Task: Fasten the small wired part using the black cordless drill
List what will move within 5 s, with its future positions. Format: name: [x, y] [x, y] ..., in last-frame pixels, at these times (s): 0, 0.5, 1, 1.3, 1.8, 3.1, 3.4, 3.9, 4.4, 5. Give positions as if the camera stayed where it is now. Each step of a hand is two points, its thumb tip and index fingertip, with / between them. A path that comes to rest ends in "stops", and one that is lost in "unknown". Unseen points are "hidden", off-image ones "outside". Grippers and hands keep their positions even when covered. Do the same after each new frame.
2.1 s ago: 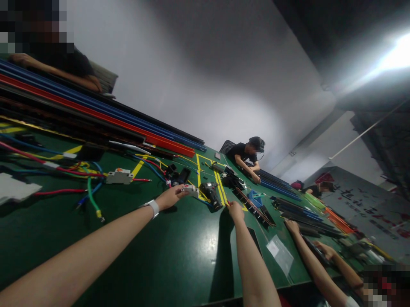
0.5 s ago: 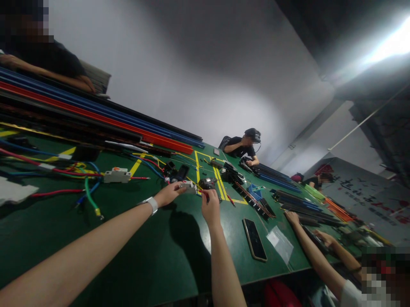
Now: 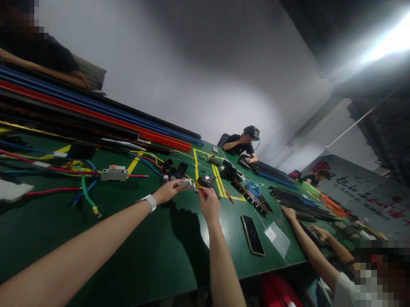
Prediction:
black cordless drill: [206, 182] [206, 182] [206, 182] [206, 182] [206, 182] [206, 182] [206, 182] [213, 180] [224, 194] [217, 225]
small white wired circuit breaker: [186, 184] [186, 186] [186, 185] [186, 184] [186, 183] [189, 193] stops
short red wire: [202, 190] [223, 194] [226, 199] stops
short red wire: [229, 197] [228, 194] [226, 191] [225, 190] [201, 192] [200, 200] [200, 198] stops
left hand: [186, 186]/[188, 183] [185, 186]/[187, 183] [185, 186]/[188, 182] [185, 185]/[188, 182] [185, 185]/[188, 183] [187, 193]/[184, 191] stops
right hand: [200, 192]/[200, 188] [227, 192]/[227, 192] [227, 193]/[230, 191] [224, 189]/[222, 186] [200, 192]/[198, 187] [209, 187]/[214, 185] [207, 187]/[212, 186] [212, 187]/[216, 185] [221, 196]/[221, 194] [209, 223]/[209, 219]

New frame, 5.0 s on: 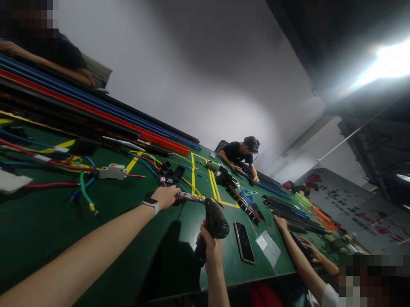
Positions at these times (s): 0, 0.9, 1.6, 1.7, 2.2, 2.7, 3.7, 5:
black cordless drill: [213, 224] [207, 229] [204, 227] stops
right hand: [203, 226]/[204, 222] [197, 234]/[198, 230] [193, 235]/[193, 231] [193, 236]/[193, 233] [193, 236]/[193, 235] stops

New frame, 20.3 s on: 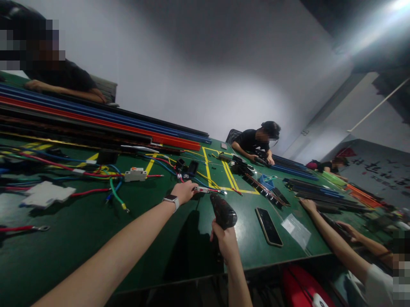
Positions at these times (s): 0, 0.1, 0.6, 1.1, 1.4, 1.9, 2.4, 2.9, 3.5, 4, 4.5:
black cordless drill: [222, 217] [222, 217] [223, 217] [222, 216] [222, 216] [222, 218] [223, 216] [222, 217] [221, 216] [238, 220] [232, 186]
right hand: [214, 223]/[212, 224] [214, 223]/[213, 225] [214, 224]/[213, 225] [214, 224]/[213, 226] [214, 224]/[213, 226] [214, 224]/[213, 225] [214, 224]/[213, 225] [213, 224]/[212, 226] [213, 224]/[213, 225] [227, 220]/[228, 217] [228, 190]/[230, 192]

